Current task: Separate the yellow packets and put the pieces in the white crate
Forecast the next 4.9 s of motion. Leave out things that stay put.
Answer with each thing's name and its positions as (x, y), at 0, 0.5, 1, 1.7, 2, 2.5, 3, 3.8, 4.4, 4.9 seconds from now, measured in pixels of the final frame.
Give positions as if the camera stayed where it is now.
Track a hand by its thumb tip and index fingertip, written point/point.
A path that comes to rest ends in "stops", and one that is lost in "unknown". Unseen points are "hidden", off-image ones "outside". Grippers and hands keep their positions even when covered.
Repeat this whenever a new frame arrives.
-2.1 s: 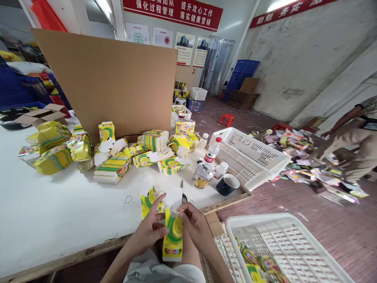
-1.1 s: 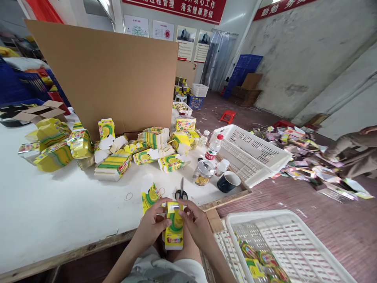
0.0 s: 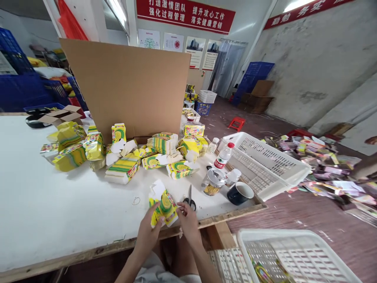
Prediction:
yellow carton packet: (167, 207) (170, 212) (174, 219) (182, 232) (184, 240) (183, 237) (180, 236) (190, 242) hidden hidden
yellow carton packet: hidden hidden hidden hidden hidden hidden hidden (162, 204) (164, 205) (169, 214)
left hand: (163, 215)/(161, 203) (164, 203)/(170, 199) (171, 208)/(175, 210) (179, 225)/(176, 211) (182, 232)/(178, 204) (183, 230)/(185, 209) (182, 228)/(182, 209) (190, 232)/(189, 212) (165, 226)/(169, 214) (161, 205)/(169, 203)
right hand: (176, 206)/(175, 204) (179, 218)/(178, 210) (179, 219)/(177, 222) (189, 216)/(186, 203) (190, 215)/(188, 225) (188, 220)/(187, 211) (187, 222)/(186, 211) (196, 218)/(197, 220) (175, 209)/(176, 204) (177, 212)/(174, 211)

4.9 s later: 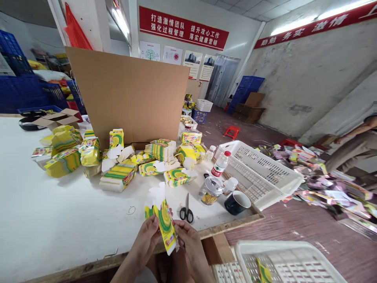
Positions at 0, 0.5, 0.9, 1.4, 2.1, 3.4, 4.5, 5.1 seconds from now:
yellow carton packet: (166, 225) (170, 231) (173, 230) (176, 242) (177, 242) (281, 266) hidden hidden
yellow carton packet: hidden hidden hidden hidden hidden (157, 211) (162, 224) (177, 221)
left hand: (159, 215)/(167, 212) (166, 216)/(169, 215) (169, 226)/(165, 206) (174, 237)/(172, 219) (178, 238)/(179, 216) (176, 237)/(177, 226) (153, 218)/(150, 208) unknown

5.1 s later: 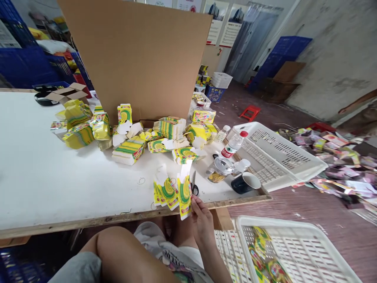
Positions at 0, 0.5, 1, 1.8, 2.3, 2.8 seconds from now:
yellow carton packet: (184, 194) (183, 197) (189, 196) (180, 208) (186, 215) (187, 226)
right hand: (193, 199)/(192, 195) (191, 201)/(191, 197) (198, 203)/(197, 198) (186, 210)/(184, 209) (191, 207)/(194, 191) (200, 204)/(197, 200)

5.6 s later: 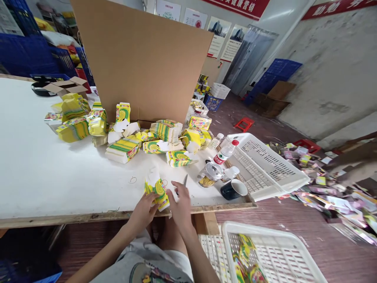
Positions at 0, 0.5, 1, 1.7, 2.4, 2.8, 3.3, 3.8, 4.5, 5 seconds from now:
yellow carton packet: (160, 193) (166, 198) (167, 203) (172, 221) (172, 220) (172, 220) (189, 229) hidden hidden hidden
yellow carton packet: hidden hidden hidden hidden hidden hidden (161, 186) (162, 189) (164, 192) (162, 201)
black-handled scissors: (184, 184) (184, 184) (184, 184) (184, 184) (184, 184) (184, 184) (184, 184) (183, 187) (178, 192) (178, 192)
left hand: (162, 205)/(163, 198) (160, 193)/(165, 189) (166, 195)/(171, 196) (173, 216)/(173, 201) (173, 217)/(179, 198) (173, 217)/(178, 198) (181, 222)/(187, 201) (160, 209)/(166, 200) (155, 189)/(153, 184) (157, 196)/(169, 190)
right hand: (170, 187)/(172, 183) (176, 200)/(173, 199) (172, 208)/(171, 210) (181, 211)/(179, 204) (179, 210)/(181, 200) (177, 210)/(178, 199) (200, 215)/(199, 214) (172, 195)/(173, 189) (175, 197)/(173, 193) unknown

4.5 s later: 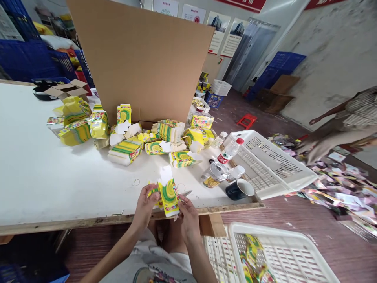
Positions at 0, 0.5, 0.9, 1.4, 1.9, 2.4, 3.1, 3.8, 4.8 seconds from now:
yellow carton packet: (169, 196) (168, 206) (168, 205) (174, 210) (177, 227) (175, 221) (185, 227) hidden hidden
yellow carton packet: hidden hidden hidden hidden hidden hidden (161, 190) (166, 192) (173, 205)
left hand: (159, 192)/(157, 186) (162, 200)/(174, 192) (167, 199)/(172, 196) (170, 204)/(165, 188) (175, 217)/(174, 201) (174, 214)/(178, 199) (180, 217)/(181, 200) (162, 201)/(163, 194) (170, 196)/(167, 187)

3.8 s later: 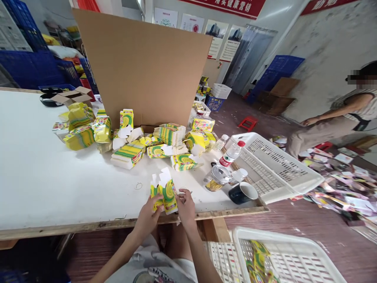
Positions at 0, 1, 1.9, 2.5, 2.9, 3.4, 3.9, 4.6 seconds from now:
yellow carton packet: (168, 195) (175, 209) (180, 223) (177, 222) (186, 228) hidden hidden hidden
yellow carton packet: hidden hidden hidden hidden (162, 192) (165, 194) (165, 193) (169, 206)
left hand: (164, 205)/(165, 198) (172, 200)/(169, 190) (178, 218)/(182, 202) (177, 219)/(182, 200) (183, 221)/(188, 205) (162, 217)/(167, 200) (162, 203)/(160, 189) (169, 198)/(172, 198)
right hand: (176, 194)/(178, 191) (178, 206)/(179, 205) (192, 207)/(189, 202) (183, 215)/(184, 202) (196, 214)/(193, 211) (178, 202)/(178, 195) (173, 197)/(171, 200) (174, 206)/(173, 208)

